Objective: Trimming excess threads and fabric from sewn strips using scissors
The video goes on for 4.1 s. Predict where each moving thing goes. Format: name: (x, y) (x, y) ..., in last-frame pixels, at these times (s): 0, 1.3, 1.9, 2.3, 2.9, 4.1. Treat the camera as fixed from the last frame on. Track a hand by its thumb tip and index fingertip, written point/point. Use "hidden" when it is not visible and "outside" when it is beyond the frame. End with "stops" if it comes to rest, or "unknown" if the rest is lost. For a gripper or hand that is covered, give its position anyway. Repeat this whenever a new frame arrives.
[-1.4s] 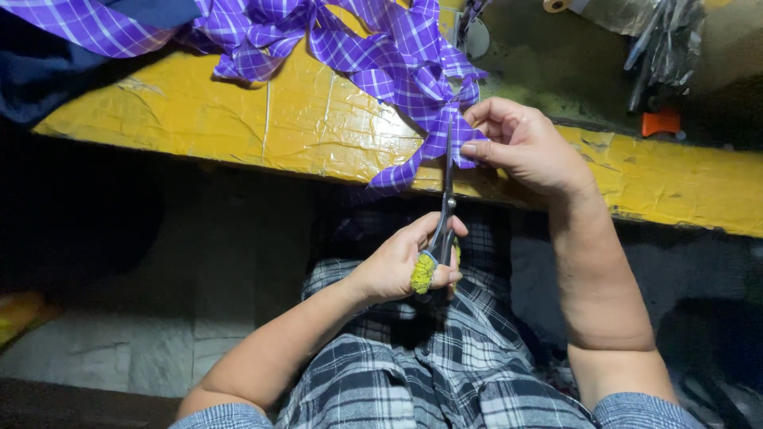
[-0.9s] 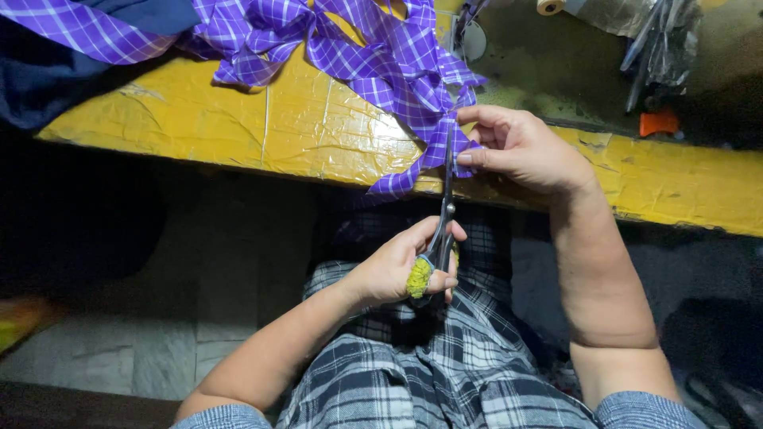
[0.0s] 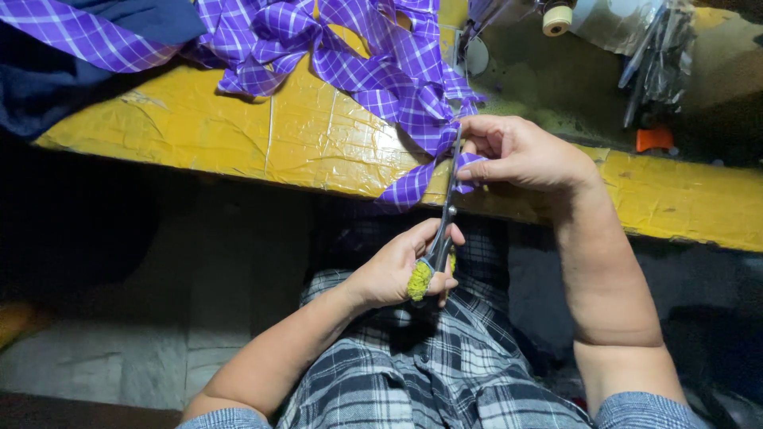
metal scissors with yellow-wrapped handles: (447, 218) (334, 136) (333, 125) (334, 129) (333, 125) (336, 181)
bunch of purple plaid fabric strips: (381, 63) (330, 12) (327, 8) (329, 7) (334, 7) (325, 2)
left hand: (456, 286)/(465, 243) (276, 171)/(304, 149) (282, 141)/(294, 137) (287, 148)/(295, 146) (278, 150)/(293, 143) (279, 250)/(322, 188)
right hand: (454, 183)/(437, 149) (405, 130)/(417, 109) (422, 107)/(426, 99) (424, 93)/(425, 87) (439, 85)/(434, 88) (406, 107)/(406, 62)

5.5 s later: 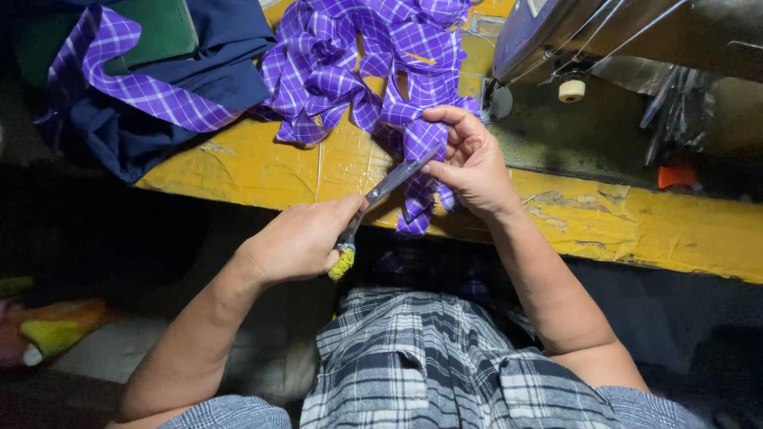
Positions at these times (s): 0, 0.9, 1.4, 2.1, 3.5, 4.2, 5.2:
metal scissors with yellow-wrapped handles: (374, 197) (380, 194) (379, 169) (363, 170) (363, 143) (407, 61) (411, 57)
bunch of purple plaid fabric strips: (370, 69) (366, 68) (363, 60) (368, 54) (367, 60) (360, 56) (356, 53)
left hand: (335, 251)/(361, 207) (351, 246)/(369, 201) (346, 225)/(366, 184) (320, 221)/(342, 189) (319, 194)/(345, 158) (422, 124)/(422, 78) (409, 118)/(417, 59)
right hand: (419, 168)/(430, 114) (412, 171)/(424, 113) (406, 145)/(419, 81) (440, 100)/(431, 72) (435, 134)/(456, 79) (424, 151)/(433, 109) (430, 111)/(420, 104)

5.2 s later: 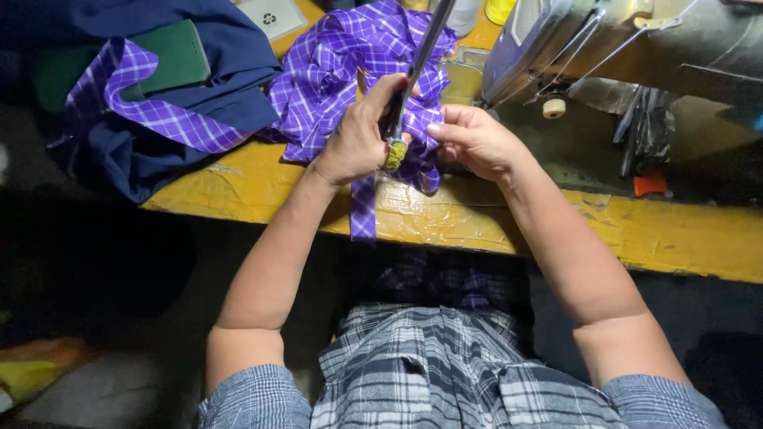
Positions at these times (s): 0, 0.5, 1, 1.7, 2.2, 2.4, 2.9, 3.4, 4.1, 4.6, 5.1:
metal scissors with yellow-wrapped handles: (410, 83) (366, 141) (353, 152) (358, 149) (366, 147) (366, 147) (373, 170) (364, 134) (362, 133) (349, 138) (344, 146)
left hand: (409, 137)/(416, 84) (330, 207)/(355, 168) (315, 209)/(338, 173) (320, 203)/(346, 169) (332, 201)/(358, 162) (332, 200)/(356, 163) (329, 212)/(357, 185) (329, 185)/(338, 152) (323, 183)/(337, 147) (316, 184)/(322, 155) (310, 177)/(318, 159)
right hand: (426, 131)/(417, 125) (409, 89)/(408, 74) (406, 104)/(405, 74) (399, 113)/(403, 83) (396, 120)/(398, 79) (396, 121)/(398, 77) (425, 80)/(420, 81) (409, 107)/(413, 80) (401, 114)/(406, 78) (408, 155)/(415, 90) (396, 217)/(387, 186)

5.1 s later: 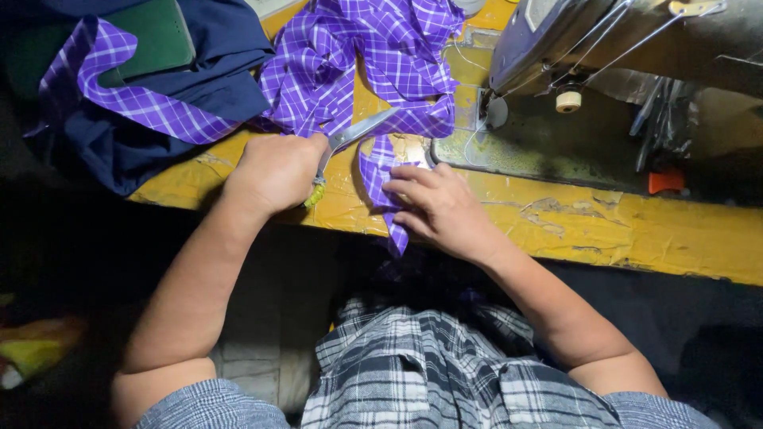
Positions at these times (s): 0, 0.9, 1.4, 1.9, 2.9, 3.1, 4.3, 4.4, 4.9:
metal scissors with yellow-wrapped handles: (339, 139) (346, 139) (362, 133) (363, 133) (448, 211) (450, 204) (449, 184) (449, 184) (448, 178)
left hand: (302, 172)/(311, 153) (307, 175)/(318, 157) (322, 164)/(334, 152) (324, 155)/(335, 149) (468, 274)/(470, 235) (476, 260)/(476, 222) (469, 244)/(470, 209) (469, 245)/(470, 209) (467, 236)/(467, 200)
right hand: (392, 219)/(384, 186) (422, 119)/(423, 93) (423, 126)/(426, 86) (423, 130)/(427, 84) (440, 114)/(442, 110) (442, 115)/(443, 117) (447, 127)/(449, 126) stops

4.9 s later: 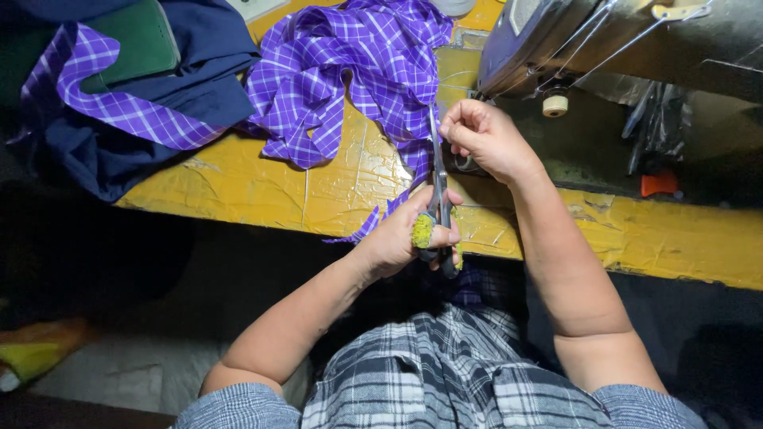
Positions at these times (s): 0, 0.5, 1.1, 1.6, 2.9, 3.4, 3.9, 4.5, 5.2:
metal scissors with yellow-wrapped handles: (440, 181) (440, 182) (419, 200) (356, 171) (345, 147) (337, 159) (337, 134) (348, 123) (344, 124)
left hand: (459, 240)/(460, 203) (456, 242)/(458, 206) (426, 271)/(437, 227) (314, 234)/(339, 195) (308, 188)/(320, 167) (297, 200)/(310, 174) (286, 181)/(312, 159) (309, 148)/(320, 143) (306, 155)/(317, 144)
right hand: (443, 132)/(442, 129) (447, 130)/(446, 127) (453, 155)/(461, 166) (425, 118)/(422, 117) (431, 134)/(432, 85) (371, 298)/(360, 275) (416, 92)/(415, 72) (406, 106)/(405, 73) (408, 107)/(408, 68)

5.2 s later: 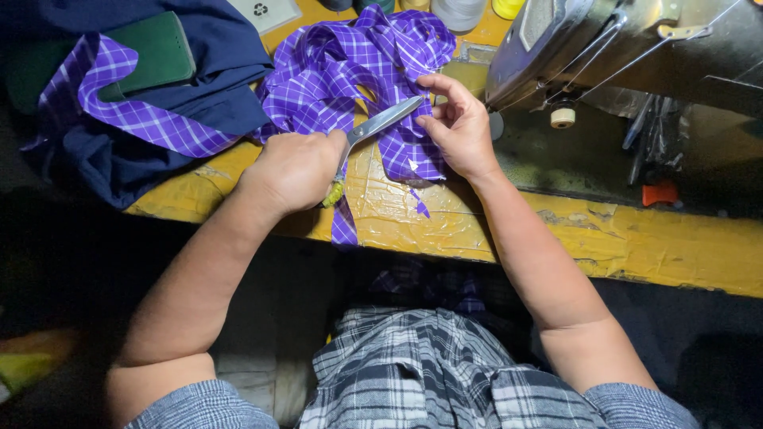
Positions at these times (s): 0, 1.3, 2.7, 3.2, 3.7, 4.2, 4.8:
metal scissors with yellow-wrapped handles: (356, 135) (342, 151) (357, 116) (326, 145) (333, 147) (327, 159) (334, 129)
bunch of purple plaid fabric strips: (359, 89) (358, 90) (358, 87) (351, 90) (344, 104) stops
left hand: (319, 165)/(329, 154) (299, 194)/(325, 166) (318, 146)/(329, 139) (291, 181)/(299, 161) (299, 172)/(306, 163) (292, 179)/(300, 177) (299, 153)/(304, 153)
right hand: (419, 119)/(421, 82) (419, 82)/(415, 90) (407, 105)/(415, 65) (397, 146)/(386, 117) (409, 151)/(406, 131) (411, 92)/(421, 88) (416, 110)/(405, 74)

